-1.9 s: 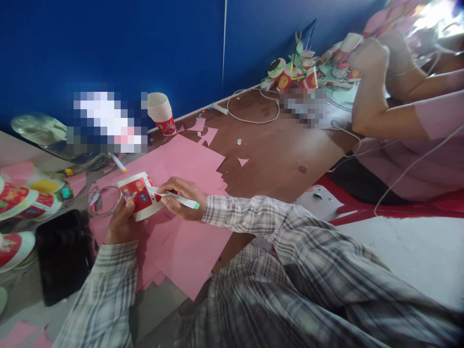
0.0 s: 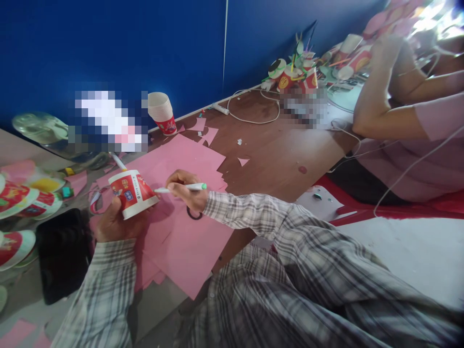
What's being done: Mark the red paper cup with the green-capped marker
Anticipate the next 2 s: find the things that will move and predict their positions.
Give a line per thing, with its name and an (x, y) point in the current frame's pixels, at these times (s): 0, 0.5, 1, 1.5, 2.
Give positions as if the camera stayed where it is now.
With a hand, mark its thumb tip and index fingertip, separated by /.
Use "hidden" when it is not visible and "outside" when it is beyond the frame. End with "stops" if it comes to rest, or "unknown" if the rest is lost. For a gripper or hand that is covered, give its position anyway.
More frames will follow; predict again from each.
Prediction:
red and white paper cup: (133, 193) (131, 192) (117, 192) (140, 199) (144, 199)
white marker with green cap: (182, 189) (172, 189) (169, 189) (171, 185) (172, 186)
left hand: (117, 195)/(135, 181) (115, 194)/(131, 179) (92, 195)/(117, 179) (125, 202)/(139, 190) (128, 204)/(141, 191)
right hand: (170, 184)/(167, 189) (163, 193)/(159, 182) (161, 194)/(157, 177) (165, 188)/(161, 175) (164, 189)/(159, 177)

